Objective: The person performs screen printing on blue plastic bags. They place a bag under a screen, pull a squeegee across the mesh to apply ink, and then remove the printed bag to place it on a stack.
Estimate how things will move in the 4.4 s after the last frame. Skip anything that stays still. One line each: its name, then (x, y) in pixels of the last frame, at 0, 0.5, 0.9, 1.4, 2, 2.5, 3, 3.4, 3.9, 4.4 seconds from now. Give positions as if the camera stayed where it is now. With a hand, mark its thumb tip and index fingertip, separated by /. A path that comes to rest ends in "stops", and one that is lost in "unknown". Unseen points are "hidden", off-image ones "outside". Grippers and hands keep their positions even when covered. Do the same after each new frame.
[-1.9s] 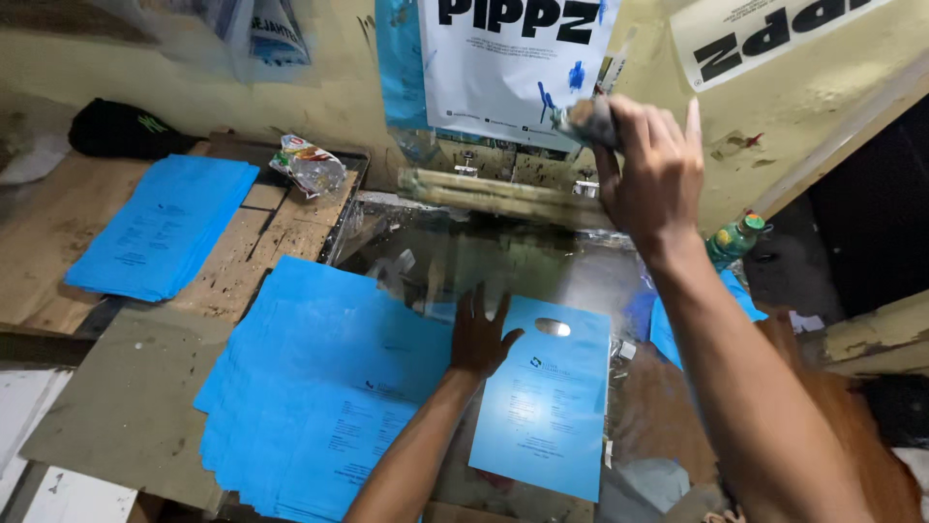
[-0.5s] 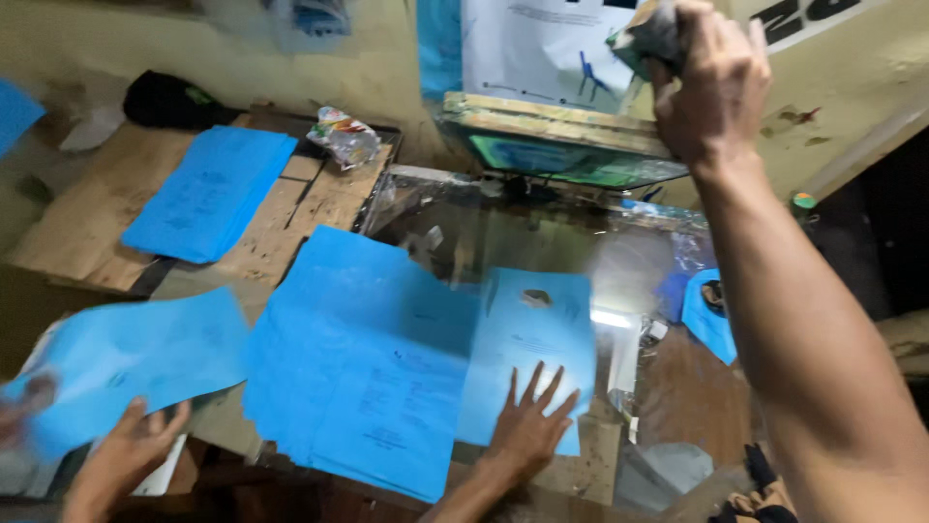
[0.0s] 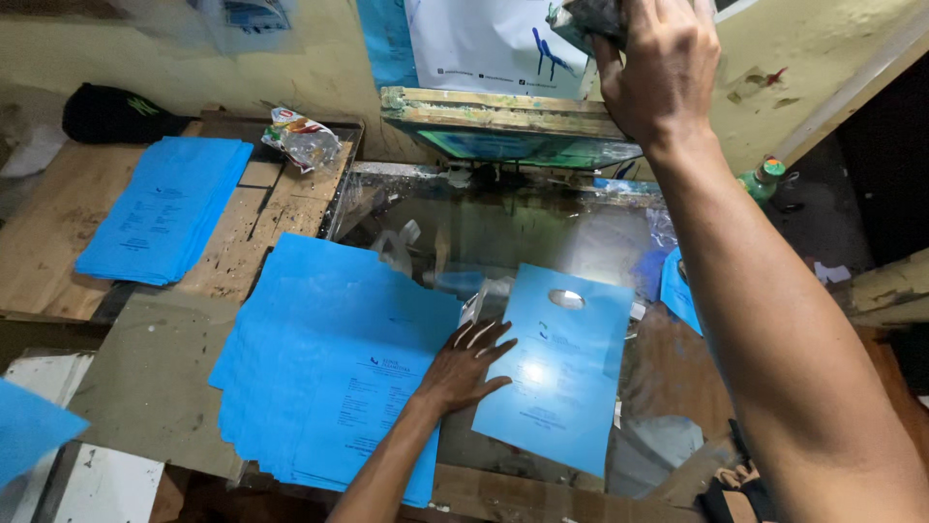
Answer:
squeegee: (595, 17) (594, 30) (594, 35) (595, 39) (565, 191) (554, 212) (552, 314) (554, 253) (585, 44) (597, 37)
wooden screen printing frame: (515, 128) (512, 127) (510, 127) (511, 125) (493, 203) (509, 267) (506, 263) (507, 258) (506, 131) (519, 130)
blue plastic bag: (556, 366) (551, 359) (551, 358) (549, 356) (532, 380) (532, 380) (532, 380) (532, 380) (550, 369) (272, 342)
left hand: (510, 387)/(517, 347) (507, 379)/(510, 337) (506, 376)/(509, 336) (505, 375)/(508, 335) (441, 273)/(468, 264) (468, 363)/(481, 372) (466, 367)/(474, 378) (463, 360)/(475, 369) (527, 301)/(525, 282) (201, 342)/(178, 346)
right hand: (600, 47)/outside (605, 41)/(630, 16) (603, 31)/(627, 12) (603, 27)/(621, 24) (580, 193)/(579, 177) (564, 230)/(555, 211) (554, 331)/(550, 306) (558, 276)/(554, 247) (594, 71)/(606, 22) (608, 65)/(622, 30)

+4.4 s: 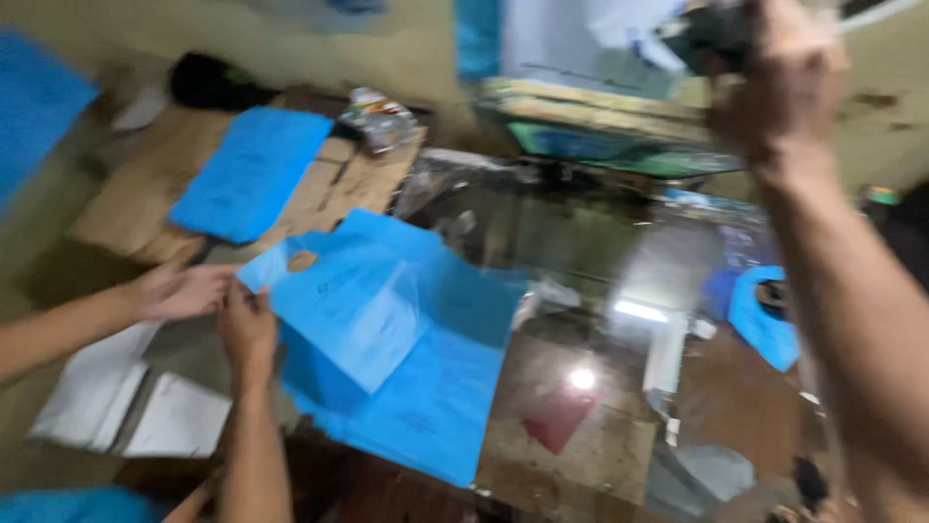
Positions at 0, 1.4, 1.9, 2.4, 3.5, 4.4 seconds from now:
squeegee: (711, 35) (700, 34) (705, 27) (710, 19) (608, 208) (617, 259)
wooden screen printing frame: (610, 125) (602, 118) (603, 116) (605, 115) (567, 272) (570, 260)
blue plastic bag: (436, 385) (608, 359) (608, 358) (607, 368) stops
left hand: (272, 298)/(252, 298) (561, 379)/(571, 339) (560, 375)/(567, 336) (561, 336)/(570, 298) (512, 353)/(514, 363) (511, 350)/(514, 362)
right hand: (718, 65)/(742, 28) (707, 41)/(745, 10) unknown

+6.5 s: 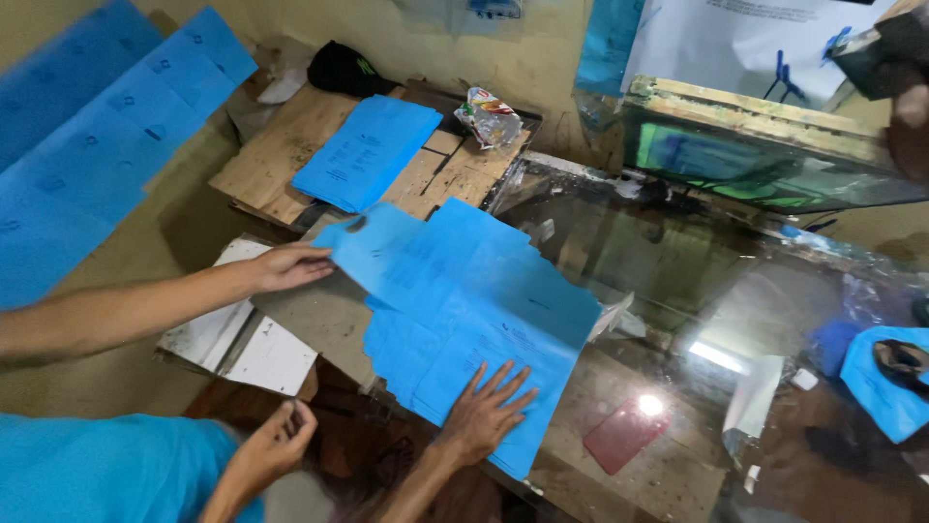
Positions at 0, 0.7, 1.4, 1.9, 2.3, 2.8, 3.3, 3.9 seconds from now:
squeegee: hidden (868, 60) hidden hidden (789, 256) (694, 307) (682, 364) (835, 143)
wooden screen printing frame: hidden (734, 145) hidden hidden (677, 266) (658, 284) (653, 288) (703, 190)
blue plastic bag: (501, 370) (703, 408) (695, 392) (687, 406) (687, 406) (687, 406) (687, 406) (700, 382)
left hand: (524, 425)/(540, 395) (670, 439)/(683, 397) (630, 407)/(647, 368) (640, 392)/(652, 349) (594, 327)/(606, 326) (584, 367)/(584, 379) (583, 372)/(587, 385) (672, 306)/(678, 278)

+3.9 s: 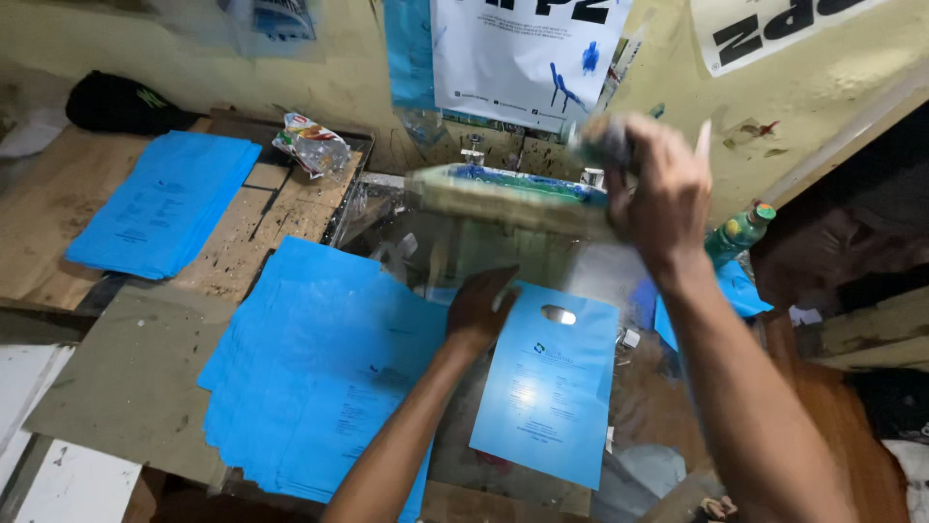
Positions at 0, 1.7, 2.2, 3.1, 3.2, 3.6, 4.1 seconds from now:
squeegee: (604, 142) hidden (613, 68) (614, 78) (612, 82) (618, 79) (602, 241)
wooden screen printing frame: (515, 198) hidden (537, 155) (533, 157) (532, 159) (536, 157) (514, 276)
blue plastic bag: (547, 382) (125, 448) (125, 448) hidden hidden hidden hidden
blue plastic bag: (363, 400) (369, 421) (546, 388) (555, 383) (555, 384) (546, 404) (546, 404)
left hand: (524, 303)/(522, 277) (409, 465)/(420, 427) (587, 456)/(587, 412) (506, 402)/(511, 364) (507, 402)/(511, 364) (509, 399)/(513, 358) (461, 353)/(470, 341)

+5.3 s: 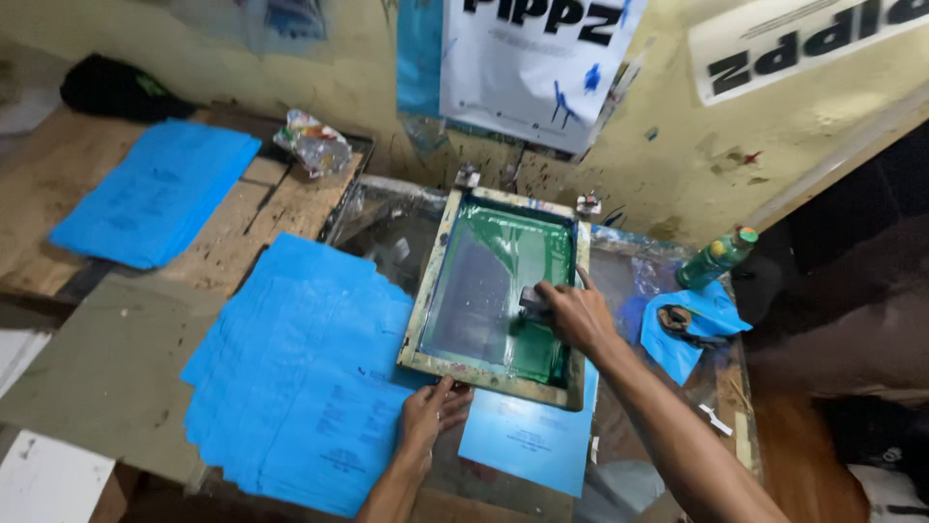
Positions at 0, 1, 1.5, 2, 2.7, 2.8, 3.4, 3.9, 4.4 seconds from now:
squeegee: (540, 307) (608, 101) (614, 108) (609, 103) (607, 102) (608, 101) (610, 101) (593, 253) (534, 313)
wooden screen printing frame: (501, 293) (527, 170) (543, 180) (527, 171) (528, 178) (527, 177) (529, 176) (506, 280) (501, 287)
blue plastic bag: (531, 421) (329, 364) (39, 478) (39, 478) hidden hidden hidden hidden hidden
blue plastic bag: (345, 414) (345, 414) (358, 405) (520, 372) (545, 384) (546, 382) (538, 397) stops
left hand: (452, 386)/(460, 393) (263, 340)/(254, 324) (403, 463)/(412, 427) (564, 443)/(572, 409) (496, 405)/(502, 366) (495, 403)/(501, 366) (496, 401)/(502, 362) (450, 359)/(457, 352) (450, 382)/(442, 385)
right hand: (551, 321)/(541, 297) (613, 130)/(629, 90) (625, 136)/(639, 97) (613, 134)/(631, 91) (608, 132)/(629, 93) (609, 132)/(630, 92) (612, 131)/(633, 88) (587, 278)/(601, 247) (527, 330)/(534, 303)

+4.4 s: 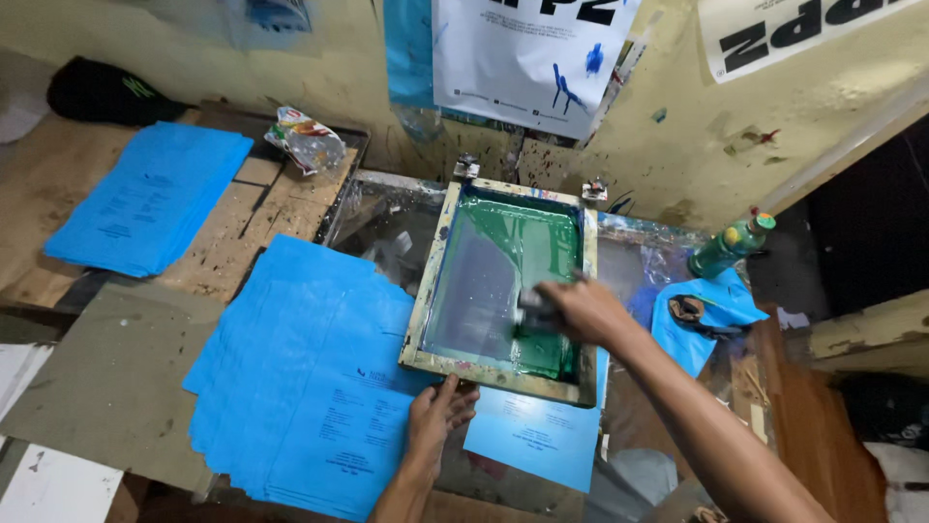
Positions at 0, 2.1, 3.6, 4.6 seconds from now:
squeegee: (541, 314) (630, 101) (608, 108) (595, 259)
wooden screen printing frame: (507, 288) (553, 170) (523, 164) (509, 284)
blue plastic bag: (537, 414) (180, 419) hidden hidden
blue plastic bag: (348, 414) (348, 414) (545, 382) (538, 418)
left hand: (456, 388)/(449, 388) (345, 420)/(345, 388) (503, 404)/(509, 365) (457, 358)/(467, 344)
right hand: (534, 332)/(541, 303) (624, 113)/(641, 81) (613, 107)/(654, 81) (596, 269)/(612, 241)

